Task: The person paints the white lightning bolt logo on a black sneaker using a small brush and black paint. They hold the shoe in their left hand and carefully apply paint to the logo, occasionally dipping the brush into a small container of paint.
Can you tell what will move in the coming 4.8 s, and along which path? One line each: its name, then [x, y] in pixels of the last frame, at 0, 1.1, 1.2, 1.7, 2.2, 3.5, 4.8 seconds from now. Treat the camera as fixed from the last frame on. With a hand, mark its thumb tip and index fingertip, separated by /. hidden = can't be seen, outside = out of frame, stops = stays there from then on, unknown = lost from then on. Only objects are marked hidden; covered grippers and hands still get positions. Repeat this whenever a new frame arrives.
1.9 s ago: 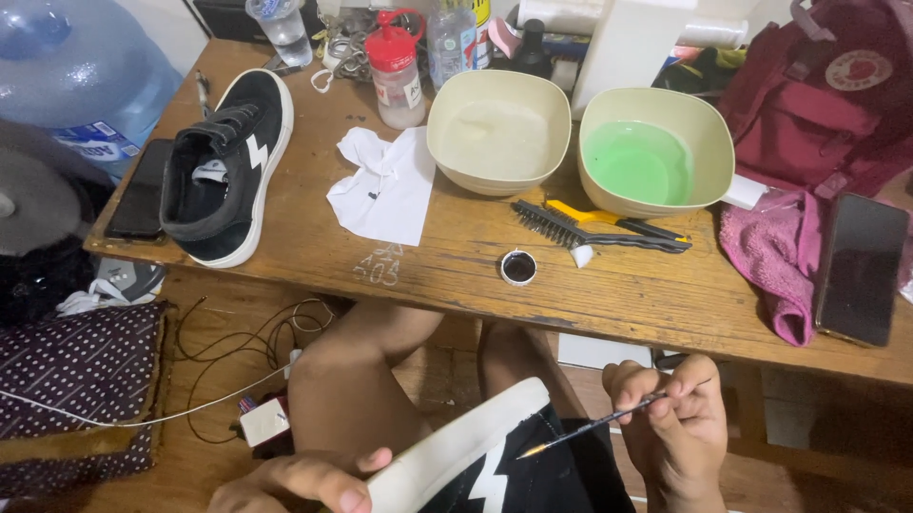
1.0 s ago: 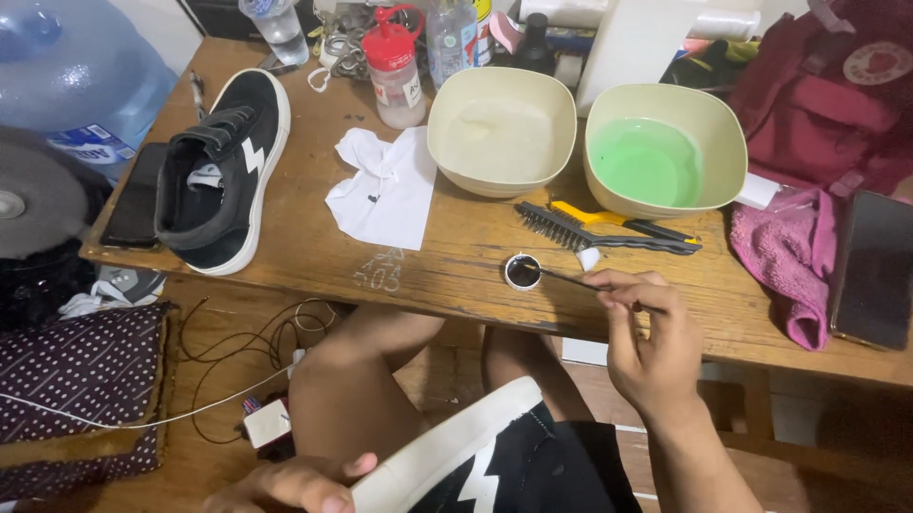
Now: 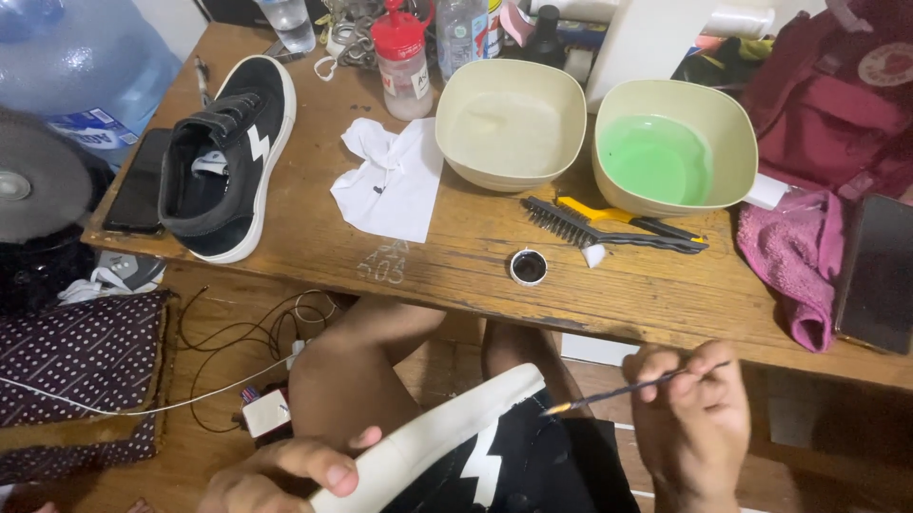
thin black paintbrush: [633, 388] [612, 413] [603, 413] [606, 417] [618, 419] [615, 434] [617, 412]
right hand: [679, 383]/[694, 376] [657, 400]/[669, 398] [655, 400]/[669, 399] [656, 404]/[671, 402] [666, 414]/[683, 408] [676, 428]/[693, 418] [676, 410]/[692, 407]

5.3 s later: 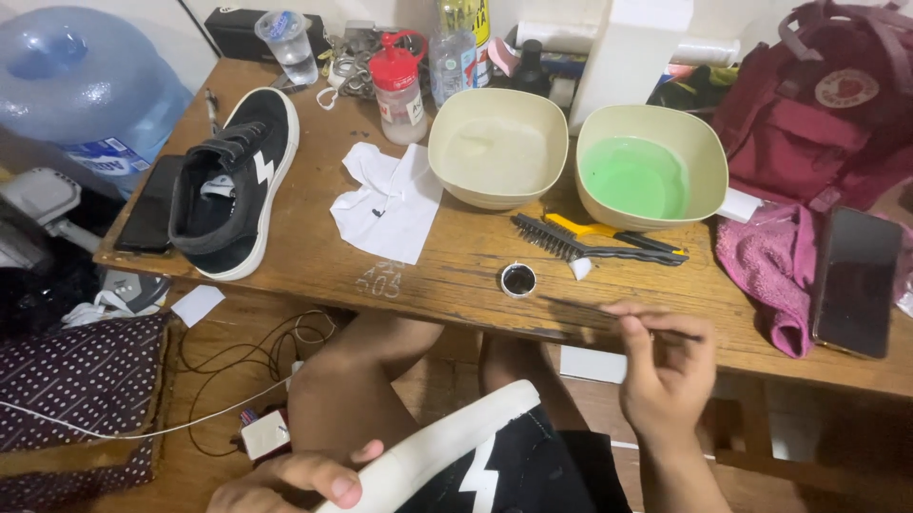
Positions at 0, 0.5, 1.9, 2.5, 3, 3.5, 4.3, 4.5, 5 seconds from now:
black sneaker with white lightning bolt: [469, 469] [468, 464] [453, 455] [450, 463] stops
thin black paintbrush: [628, 318] [573, 301] [632, 373] [605, 416] [592, 414] [596, 416] [604, 422] stops
left hand: outside outside outside/[283, 509] outside outside outside outside outside outside
right hand: [631, 323]/[648, 325] [591, 311]/[602, 318] [682, 373]/[689, 372] [658, 412]/[667, 411] [646, 412]/[657, 411] [645, 410]/[658, 410] [662, 418]/[672, 416] [657, 417]/[667, 417] [651, 417]/[664, 417]

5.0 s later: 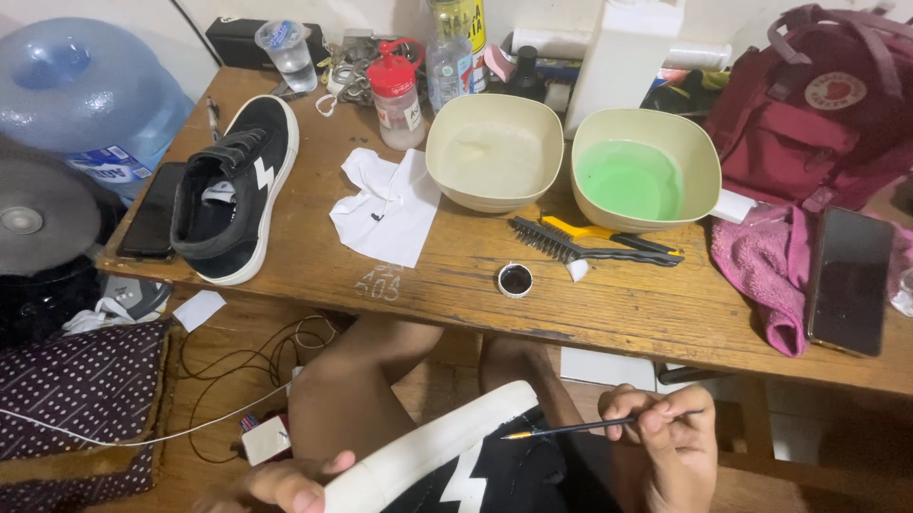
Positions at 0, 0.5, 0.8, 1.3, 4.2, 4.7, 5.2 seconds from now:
black sneaker with white lightning bolt: [452, 469] [451, 471] [459, 465] [495, 441] [460, 423] [438, 396] [414, 426]
thin black paintbrush: [601, 423] [611, 421] [669, 416] [676, 410] outside [838, 414] [722, 463]
left hand: outside outside [261, 454]/[281, 456] [409, 387]/[400, 402] [354, 478]/[440, 410] [346, 457]/[424, 383] [340, 497]/[413, 400]
right hand: [649, 418]/[663, 417] [659, 416]/[672, 417] [705, 417]/[713, 416] [699, 399]/[693, 400] outside unknown

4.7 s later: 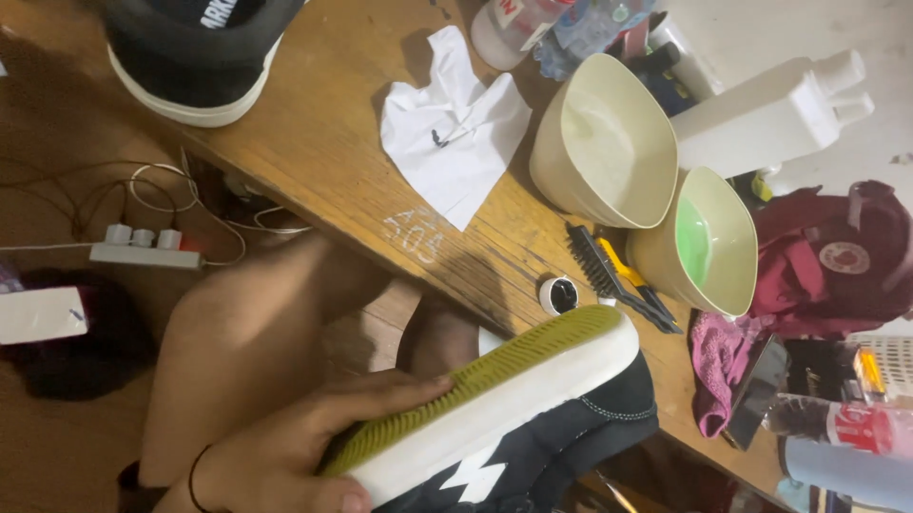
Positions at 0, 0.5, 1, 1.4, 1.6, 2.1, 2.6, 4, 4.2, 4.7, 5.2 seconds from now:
black sneaker with white lightning bolt: [499, 435] [443, 456] [433, 493] [432, 502] [431, 502] [440, 494] [433, 463] [439, 474] stops
thin black paintbrush: [730, 498] [609, 498] [597, 511] [589, 509] outside [661, 387] [616, 358] [652, 361] [641, 433] [583, 463] [588, 458]
left hand: [367, 502]/[446, 389] outside/[414, 399] outside/[398, 429] outside/[398, 433] outside/[395, 430] outside/[408, 429] outside/[382, 415] outside/[390, 418] outside/[387, 419] stops

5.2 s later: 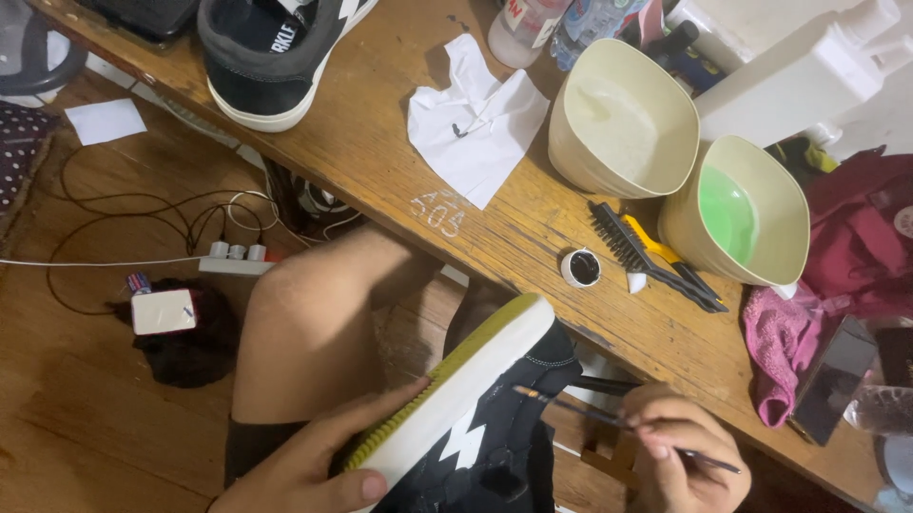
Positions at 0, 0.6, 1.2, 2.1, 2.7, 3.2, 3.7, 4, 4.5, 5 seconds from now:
thin black paintbrush: [622, 426] [625, 433] [726, 428] [662, 324] [692, 425] [653, 410] [646, 415] [646, 418] [629, 426] [623, 424]
right hand: [650, 444]/[639, 437] [649, 449]/[639, 447] [720, 418]/[721, 421] [677, 331]/[669, 323] [721, 447]/[736, 443] [680, 420]/[715, 424] [676, 426]/[706, 427] [677, 430]/[707, 429] [662, 434]/[688, 433] [656, 431]/[682, 429]

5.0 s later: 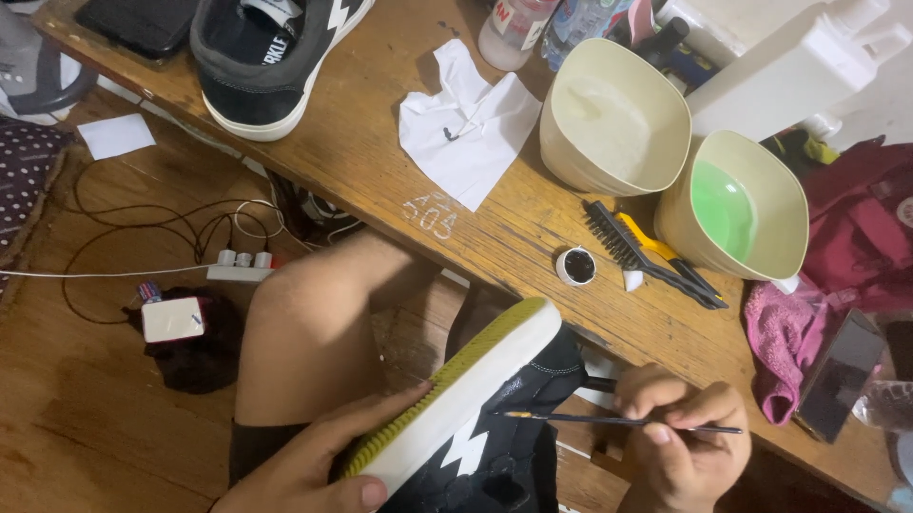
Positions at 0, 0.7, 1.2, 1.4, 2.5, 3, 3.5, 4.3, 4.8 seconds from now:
thin black paintbrush: [619, 422] [634, 428] [627, 418] [619, 421] [660, 313] [700, 362] [642, 403] [655, 414] [647, 406]
right hand: [652, 428]/[679, 426] [667, 437]/[695, 435] [656, 424]/[685, 423] [648, 426]/[676, 423] [673, 316]/[694, 334] [731, 367]/[756, 379] [674, 389]/[701, 397] [687, 402]/[718, 419] [684, 398]/[708, 419]

